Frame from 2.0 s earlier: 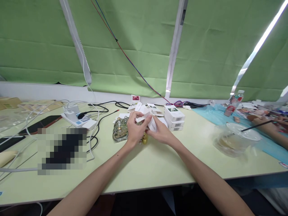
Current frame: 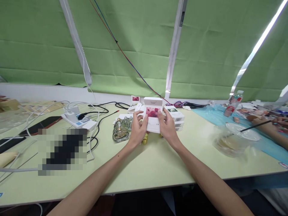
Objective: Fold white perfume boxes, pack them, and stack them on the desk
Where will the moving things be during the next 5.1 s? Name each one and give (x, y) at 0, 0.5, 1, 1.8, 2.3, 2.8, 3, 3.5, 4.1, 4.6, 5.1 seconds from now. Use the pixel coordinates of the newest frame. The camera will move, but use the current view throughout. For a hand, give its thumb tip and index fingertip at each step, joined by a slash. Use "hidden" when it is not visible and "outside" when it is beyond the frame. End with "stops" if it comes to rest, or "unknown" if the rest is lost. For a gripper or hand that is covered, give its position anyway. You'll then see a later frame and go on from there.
white perfume box with pink flower picture: (153, 117) (145, 112) (145, 111) (148, 112) (149, 115) (151, 116) (152, 116) (154, 115) (170, 101) (170, 108) (170, 108)
left hand: (149, 116)/(144, 113) (141, 111)/(137, 113) (142, 111)/(138, 113) (144, 113)/(138, 112) (144, 114)/(138, 116) (151, 119)/(144, 123) (151, 118)/(146, 124) (147, 118)/(147, 123) (151, 122)/(148, 130) (156, 127)/(152, 135) (158, 130)/(153, 138)
right hand: (158, 111)/(157, 108) (146, 125)/(154, 105) (147, 124)/(153, 105) (150, 119)/(155, 107) (145, 127)/(150, 110) (147, 128)/(154, 110) (148, 124)/(153, 111) (150, 121)/(159, 108) (166, 107)/(173, 98) (169, 113)/(171, 106) (167, 110)/(169, 103)

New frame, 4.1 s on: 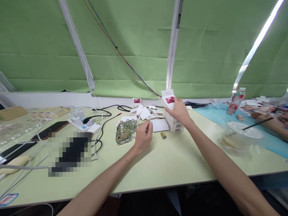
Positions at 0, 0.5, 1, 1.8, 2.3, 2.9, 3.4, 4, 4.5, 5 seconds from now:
white perfume box with pink flower picture: (170, 102) (171, 109) (171, 108) (173, 110) stops
left hand: (152, 123)/(150, 131) (157, 128)/(154, 136) (159, 131)/(154, 139) (162, 144)/(157, 147) (161, 142)/(155, 146) stops
right hand: (167, 107)/(173, 99) (169, 114)/(172, 107) (167, 111)/(170, 104) (155, 118)/(154, 114) (152, 118)/(152, 112) (151, 117)/(154, 115) (152, 115)/(156, 117) (153, 116)/(155, 117) (153, 115)/(155, 116) (151, 113)/(151, 115)

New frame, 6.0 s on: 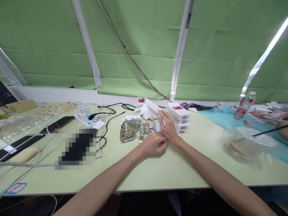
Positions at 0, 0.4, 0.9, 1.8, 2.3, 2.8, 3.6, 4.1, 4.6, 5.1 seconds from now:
white perfume box with green floral picture: (154, 108) (158, 107) (148, 108) (150, 109) (152, 110) (156, 111) (158, 113) (159, 113) stops
left hand: (165, 143)/(161, 149) (163, 133)/(161, 141) (152, 118)/(150, 114) (150, 115)/(145, 113) (152, 115)/(145, 110) (155, 118)/(148, 109) (154, 118)/(153, 113) stops
right hand: (160, 117)/(157, 110) (164, 118)/(160, 110) (159, 124)/(154, 114) (156, 129)/(148, 123) (166, 118)/(167, 112) (165, 116)/(162, 114) (163, 116)/(160, 119) (164, 116)/(160, 119) stops

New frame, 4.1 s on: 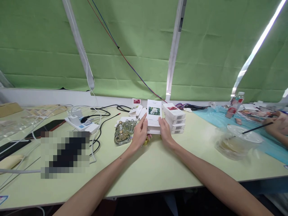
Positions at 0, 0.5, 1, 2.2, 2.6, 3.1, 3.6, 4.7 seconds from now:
left hand: (149, 119)/(146, 113) (151, 119)/(147, 113) (151, 119)/(147, 113) (146, 117)/(146, 110) (155, 123)/(151, 115) (154, 122)/(151, 116) (153, 122)/(150, 114) (155, 123)/(153, 116)
right hand: (159, 117)/(155, 120) (161, 117)/(155, 118) (161, 116)/(154, 118) (161, 117)/(157, 111) stops

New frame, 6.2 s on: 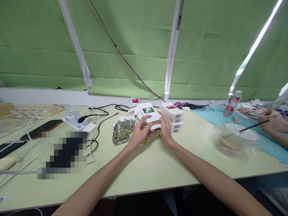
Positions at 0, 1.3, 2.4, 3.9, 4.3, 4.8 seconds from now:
left hand: (154, 124)/(152, 117) (156, 127)/(151, 114) (155, 125)/(148, 121) stops

